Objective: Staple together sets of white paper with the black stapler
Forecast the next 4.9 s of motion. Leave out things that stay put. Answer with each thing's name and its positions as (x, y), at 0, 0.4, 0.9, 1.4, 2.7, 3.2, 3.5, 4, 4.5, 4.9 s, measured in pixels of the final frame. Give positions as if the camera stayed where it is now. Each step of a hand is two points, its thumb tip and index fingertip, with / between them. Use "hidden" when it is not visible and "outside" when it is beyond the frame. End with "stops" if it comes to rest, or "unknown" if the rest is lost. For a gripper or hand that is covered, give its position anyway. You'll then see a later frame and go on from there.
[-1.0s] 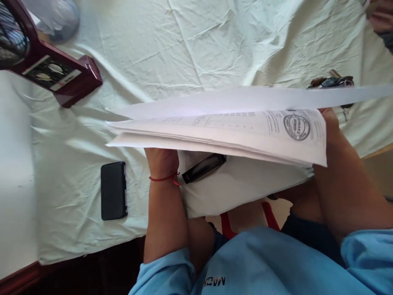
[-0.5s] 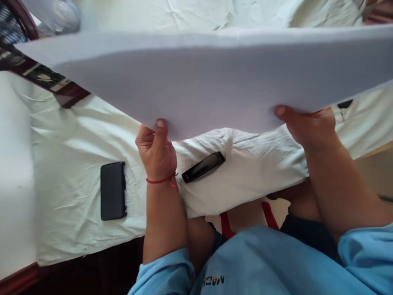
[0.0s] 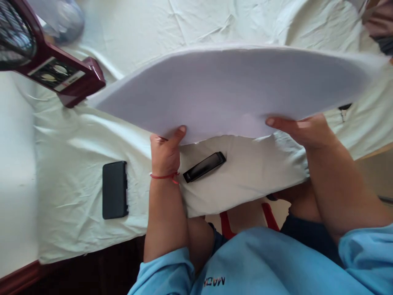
stack of white paper: (230, 97) (231, 73) (243, 69) (242, 66) (283, 95) (286, 100) (284, 101) (282, 104) (274, 104) (270, 93)
left hand: (186, 125)/(177, 120) (183, 120)/(184, 129) (204, 132)/(193, 133) (201, 133)/(191, 138) (211, 154)/(206, 142) (213, 169)/(212, 158) (213, 170)/(213, 158) (213, 169)/(214, 158) (214, 168)/(215, 159) (216, 162)/(217, 161)
right hand: (269, 118)/(270, 103) (280, 105)/(287, 86) (281, 103)/(285, 91) (278, 102)/(281, 94) (305, 113)/(306, 103) (306, 115)/(307, 108) (306, 116)/(306, 107) (303, 117)/(303, 108) (301, 114)/(298, 111) (298, 105)/(296, 100)

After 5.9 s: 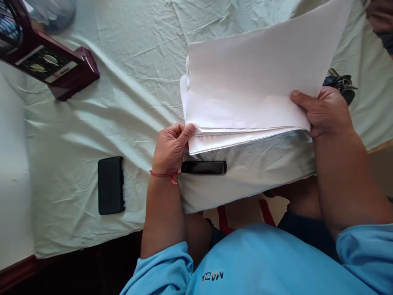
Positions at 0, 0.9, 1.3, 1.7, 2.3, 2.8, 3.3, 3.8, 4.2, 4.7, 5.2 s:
stack of white paper: (255, 84) (252, 76) (251, 74) (238, 61) (228, 85) (232, 110) (237, 127) (237, 116) (224, 76) (229, 87) (228, 99)
left hand: (202, 126)/(188, 138) (192, 120)/(181, 133) (176, 114)/(182, 130) (171, 118)/(155, 117) (161, 115)/(159, 117) (165, 110)/(170, 115) (176, 116)/(175, 115) (172, 114)/(174, 119) (160, 109)/(173, 117) (173, 112)/(180, 121) (184, 120)/(188, 128)
right hand: (291, 93)/(293, 88) (292, 93)/(292, 86) (294, 93)/(293, 85) (290, 98)/(288, 91) (283, 100)/(291, 87) (275, 111)/(275, 100) (274, 116)/(266, 108) (271, 106)/(274, 94) (270, 99)/(278, 90) (270, 97)/(270, 90) (263, 113)/(262, 105)

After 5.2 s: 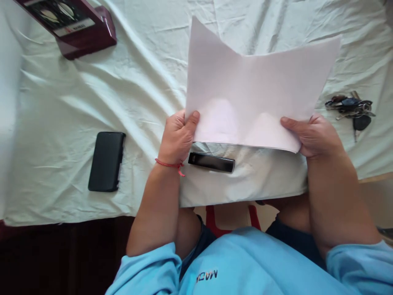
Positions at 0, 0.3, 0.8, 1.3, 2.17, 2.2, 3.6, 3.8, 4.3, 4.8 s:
stack of white paper: (252, 98) (264, 91) (274, 82) (273, 93) (275, 100) (275, 100) (273, 92) (272, 91) (267, 93) (271, 92)
black stapler: (211, 162) (211, 162) (197, 143) (175, 130) (185, 131) (185, 131) (206, 162) stops
left hand: (203, 109)/(203, 119) (201, 127)/(194, 112) (198, 149)/(209, 140) (181, 134)/(183, 122) (197, 136)/(200, 128) (197, 135)/(200, 128) (211, 124)/(198, 137) (212, 126)/(197, 137) (201, 121)/(191, 131) (208, 128)/(192, 136)
right hand: (283, 120)/(281, 113) (286, 117)/(288, 110) (294, 112)/(297, 104) (298, 118)/(300, 111) (295, 120)/(297, 113) (295, 120)/(297, 113) (306, 108)/(306, 101) (304, 106)/(305, 99) (301, 106)/(302, 100) (307, 108)/(306, 102)

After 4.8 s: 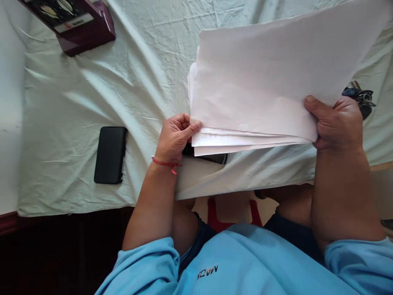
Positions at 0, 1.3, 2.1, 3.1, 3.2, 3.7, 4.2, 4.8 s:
stack of white paper: (270, 82) (255, 76) (247, 93) (262, 78) (269, 72) (278, 70) (275, 83) (268, 95)
black stapler: (206, 157) (206, 157) (206, 157) (206, 157) (206, 157) (206, 153) (178, 131) (176, 131)
left hand: (207, 119)/(192, 129) (196, 112)/(186, 110) unknown
right hand: (307, 97)/(306, 92) (298, 105)/(302, 98) (283, 118)/(293, 111) (292, 104)/(294, 97) (296, 102)/(299, 95) (300, 100)/(304, 92) (299, 105)/(302, 98) (292, 111)/(294, 105)

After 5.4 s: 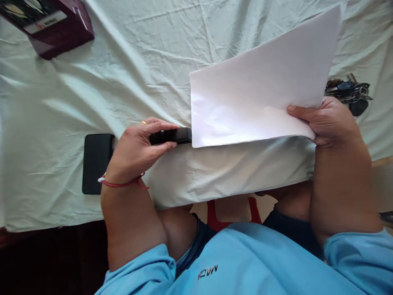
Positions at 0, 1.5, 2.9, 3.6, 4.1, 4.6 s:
stack of white paper: (261, 94) (262, 74) (262, 69) (250, 59) (244, 71) (234, 68)
black stapler: (169, 136) (202, 156) stops
left hand: (179, 141)/(180, 129) (180, 109)/(183, 112) (201, 124)/(185, 138) (178, 108)/(174, 112) (176, 110)/(169, 116) (170, 112)/(164, 104)
right hand: (285, 110)/(287, 102) (299, 98)/(300, 90) (304, 89)/(305, 81) (302, 93)/(302, 84) (296, 108)/(299, 98) unknown

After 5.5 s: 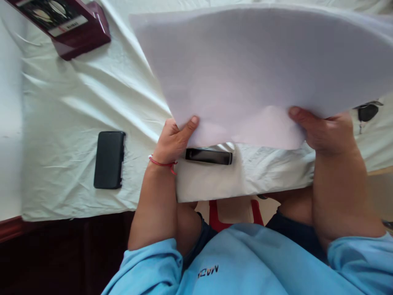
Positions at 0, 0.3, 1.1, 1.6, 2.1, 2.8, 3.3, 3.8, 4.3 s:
stack of white paper: (252, 82) (258, 74) (276, 68) (276, 84) (275, 93) (266, 96) (269, 73) (266, 84) (268, 76)
black stapler: (209, 156) (209, 156) (188, 135) (184, 132) (181, 133) (186, 135) (207, 159) stops
left hand: (200, 116)/(199, 113) (204, 116)/(204, 120) (191, 141)/(198, 129) (189, 139)/(192, 127) (193, 138)/(193, 126) (201, 137)/(200, 132) (198, 117)/(190, 118) (206, 120)/(186, 136) (203, 120)/(187, 137)

